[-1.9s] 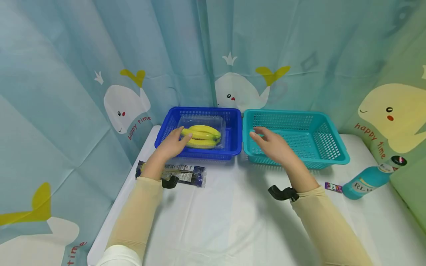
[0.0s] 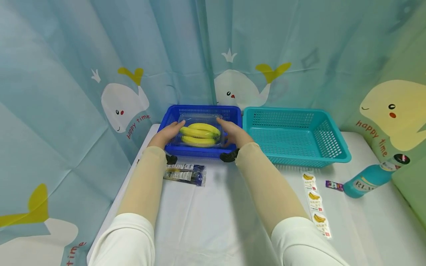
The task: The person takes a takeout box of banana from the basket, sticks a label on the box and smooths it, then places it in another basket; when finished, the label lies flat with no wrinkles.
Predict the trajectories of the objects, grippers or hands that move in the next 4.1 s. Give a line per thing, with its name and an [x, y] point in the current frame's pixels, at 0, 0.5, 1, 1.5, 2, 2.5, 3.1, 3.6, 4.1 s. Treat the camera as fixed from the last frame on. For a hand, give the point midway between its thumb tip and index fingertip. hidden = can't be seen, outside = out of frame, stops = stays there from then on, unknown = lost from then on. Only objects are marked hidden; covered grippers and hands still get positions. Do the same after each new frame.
clear plastic box of bananas: [200, 133] [201, 133] [200, 125] [204, 126] [213, 134] [228, 153] [242, 178] [243, 182] [242, 183]
right hand: [227, 120] [227, 120] [229, 115] [235, 117] [252, 125] [267, 141] [281, 157] [280, 162] [278, 165]

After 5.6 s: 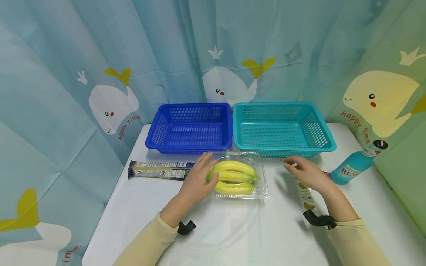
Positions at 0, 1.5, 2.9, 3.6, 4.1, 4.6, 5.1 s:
left hand: [225, 166] [317, 220] unknown
right hand: [291, 163] [312, 184] stops

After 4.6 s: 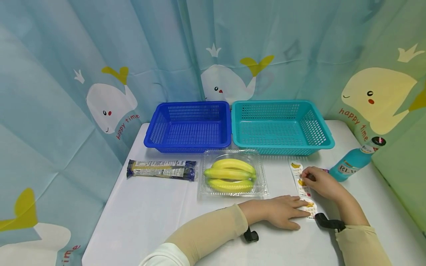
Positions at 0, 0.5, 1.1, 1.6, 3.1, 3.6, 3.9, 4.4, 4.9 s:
white banana label sticker: [304, 187] [304, 187] [305, 187] [304, 187] [302, 175] [302, 170] [301, 169] stops
right hand: [310, 180] [309, 179] [311, 178] [311, 180] [312, 167] [314, 167] [309, 167] [307, 166] [305, 164]

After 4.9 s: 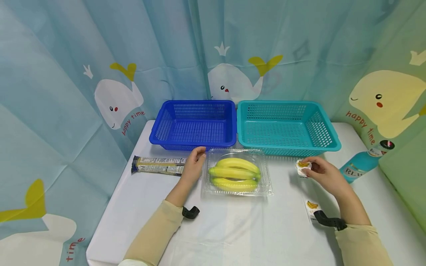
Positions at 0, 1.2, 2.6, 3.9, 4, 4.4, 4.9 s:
white banana label sticker: [304, 168] [265, 155] [237, 163] stops
right hand: [310, 166] [272, 152] [243, 161] [244, 166] [245, 166] [247, 165] [242, 166]

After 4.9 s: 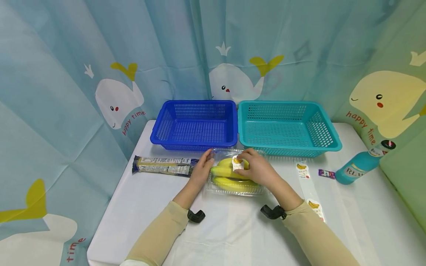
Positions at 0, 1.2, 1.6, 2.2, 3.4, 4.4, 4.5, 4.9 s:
clear plastic box of bananas: [237, 173] [237, 173] [238, 173] [238, 173] [243, 173] [256, 152] [258, 149] [265, 137]
white banana label sticker: [238, 163] [238, 164] [238, 164] [238, 164] [242, 163] [256, 142] [258, 139] [265, 127]
left hand: [220, 153] [220, 154] [220, 153] [219, 153] [221, 151] [232, 128] [234, 125] [242, 115]
right hand: [244, 166] [275, 154] [276, 156] [275, 157] [279, 155] [296, 134] [297, 131] [304, 119]

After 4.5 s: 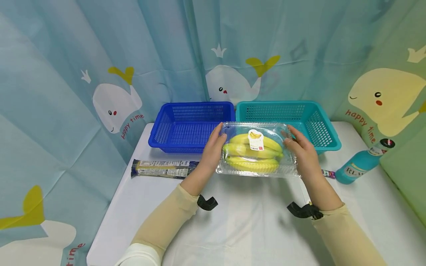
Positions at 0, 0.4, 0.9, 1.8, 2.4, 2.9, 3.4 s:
clear plastic box of bananas: [256, 150] [263, 138] [270, 127] [277, 121] [276, 128] [278, 129] hidden
white banana label sticker: [256, 140] [263, 127] [270, 117] [277, 110] [278, 118] [279, 119] hidden
left hand: [231, 127] [239, 116] [246, 107] [256, 110] [263, 116] [264, 120] unknown
right hand: [295, 131] [301, 119] [309, 109] [313, 104] [309, 114] [310, 115] unknown

